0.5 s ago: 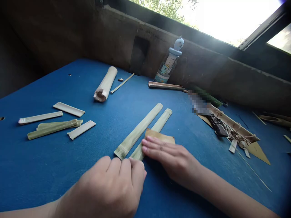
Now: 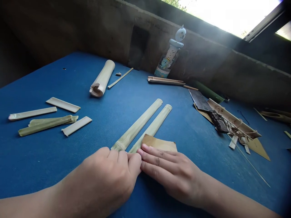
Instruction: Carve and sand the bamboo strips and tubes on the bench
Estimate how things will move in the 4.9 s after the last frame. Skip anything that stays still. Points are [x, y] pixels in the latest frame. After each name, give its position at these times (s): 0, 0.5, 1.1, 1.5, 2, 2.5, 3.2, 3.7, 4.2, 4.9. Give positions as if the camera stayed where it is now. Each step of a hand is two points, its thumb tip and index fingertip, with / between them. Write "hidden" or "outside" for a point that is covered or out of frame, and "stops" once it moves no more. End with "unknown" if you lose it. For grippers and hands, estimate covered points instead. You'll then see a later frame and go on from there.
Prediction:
long pale green bamboo strip: [151, 130] [152, 128] [153, 128] [152, 129] [156, 130] [154, 130] [156, 130] [156, 126] [155, 126] [156, 124]
folded sandpaper piece: [158, 148] [159, 141] [158, 143] [160, 131] [163, 123] [164, 123] [164, 123] [165, 121] [164, 114] [158, 133]
left hand: [128, 164]/[126, 169] [135, 164]/[127, 170] [137, 165]/[126, 169] [139, 165]/[123, 173] [143, 155]/[139, 151] [140, 152]/[138, 157] [140, 152]/[141, 152] [138, 155]/[141, 154] [136, 154]/[139, 153] [137, 157]/[137, 159]
right hand: [155, 164]/[138, 157] [155, 157]/[139, 151] [154, 158]/[141, 153] [157, 142]/[144, 143] [157, 133]/[147, 132] [159, 132]/[148, 132] [160, 129]/[147, 128] [159, 129]/[146, 129] [161, 122]/[150, 116] [160, 142]/[141, 137]

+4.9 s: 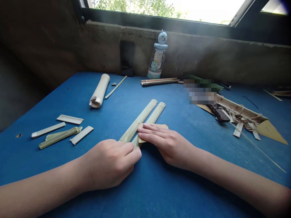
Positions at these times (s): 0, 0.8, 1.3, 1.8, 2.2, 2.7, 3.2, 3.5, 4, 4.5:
long pale green bamboo strip: [149, 124] [144, 131] [145, 134] [147, 136] [147, 138] [145, 139] [144, 136] [145, 145] [145, 148] [155, 152]
folded sandpaper piece: [152, 132] [164, 107] [152, 119] [146, 139] [147, 126] [150, 125] [153, 121] [149, 134] [154, 130] [147, 150]
left hand: [133, 156]/[135, 158] [133, 159]/[148, 150] [136, 178]/[147, 170] [141, 183]/[137, 187] [138, 177]/[139, 182] [134, 180]/[138, 181] [132, 177]/[133, 184] [140, 184]/[143, 178] [145, 197]/[136, 191] [137, 195]/[142, 188]
right hand: [155, 141]/[137, 138] [163, 115]/[156, 105] [156, 127]/[143, 119] [149, 146]/[134, 143] [149, 135]/[134, 133] [154, 133]/[139, 128] [159, 129]/[143, 122] [153, 143]/[134, 142] [157, 140]/[138, 139] [148, 166]/[133, 161]

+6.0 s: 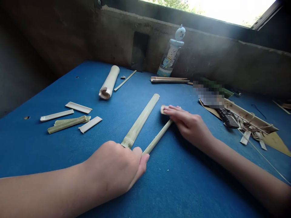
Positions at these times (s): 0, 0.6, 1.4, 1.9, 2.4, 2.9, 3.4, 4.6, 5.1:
long pale green bamboo strip: [160, 136] [162, 135] [160, 137] [161, 132] [162, 135] [164, 137] [166, 137] [157, 128] [158, 127]
folded sandpaper piece: [170, 111] [160, 144] [171, 117] [173, 118] [159, 134] [160, 137] [160, 135] [163, 121] [161, 137]
left hand: [141, 155]/[132, 168] [141, 156]/[135, 170] [141, 156]/[129, 169] [142, 151]/[129, 162] [146, 158]/[133, 165] [148, 159]/[131, 166] [149, 161]/[133, 163] [142, 148]/[131, 155] [142, 148]/[131, 156]
right hand: [171, 120]/[159, 116] [164, 148]/[150, 139] [170, 120]/[159, 120] [174, 122]/[156, 118] [156, 148]/[141, 145] [161, 150]/[143, 147] [156, 148]/[144, 136] [166, 134]/[149, 130] [164, 146]/[148, 140]

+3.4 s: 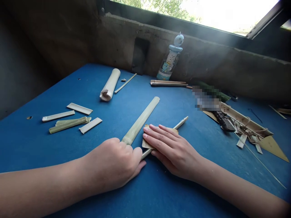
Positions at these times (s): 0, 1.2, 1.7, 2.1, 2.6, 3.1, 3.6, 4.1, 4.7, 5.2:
long pale green bamboo strip: [164, 138] [155, 130] [156, 129] [156, 131] [158, 129] [158, 130] [157, 131] [157, 131] stops
folded sandpaper piece: [158, 137] [161, 123] [158, 139] [166, 120] [176, 108] [178, 108] [158, 132] [162, 126] [155, 139] [153, 140]
left hand: [147, 161]/[131, 163] [140, 149]/[130, 155] [140, 149]/[129, 157] [141, 150]/[130, 157] [143, 151]/[130, 158] [142, 151]/[130, 158] [142, 151]/[130, 158] stops
right hand: [153, 150]/[143, 137] [163, 135]/[147, 131] [161, 148]/[146, 141] [167, 131]/[152, 126] [177, 111]/[167, 107] [174, 110]/[167, 104] [155, 142]/[144, 131] [160, 135]/[148, 125] [157, 147]/[140, 141] [157, 150]/[139, 147]

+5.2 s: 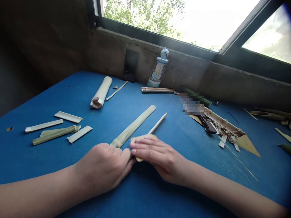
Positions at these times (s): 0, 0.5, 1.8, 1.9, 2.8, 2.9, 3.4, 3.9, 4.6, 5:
long pale green bamboo strip: [148, 134] [146, 136] [145, 135] [145, 136] [145, 136] [145, 137] [146, 135] [145, 131] [136, 122] [131, 115]
folded sandpaper piece: [143, 146] [159, 116] [156, 129] [163, 116] [161, 131] [146, 155] [166, 117] [147, 141] [185, 108] [184, 109]
left hand: [131, 158]/[123, 167] [131, 157]/[122, 164] [134, 158]/[122, 164] [135, 158]/[122, 165] [134, 159]/[122, 166] [133, 158]/[122, 164] [134, 158]/[119, 163] [133, 154]/[121, 158] [122, 125]/[110, 137] [115, 117]/[109, 118]
right hand: [147, 156]/[129, 153] [155, 122]/[149, 111] [159, 133]/[144, 129] [162, 123]/[151, 118] [159, 135]/[146, 127] [153, 148]/[139, 142] [163, 130]/[150, 122] [154, 140]/[139, 135] [192, 100]/[186, 108] [191, 100]/[185, 108]

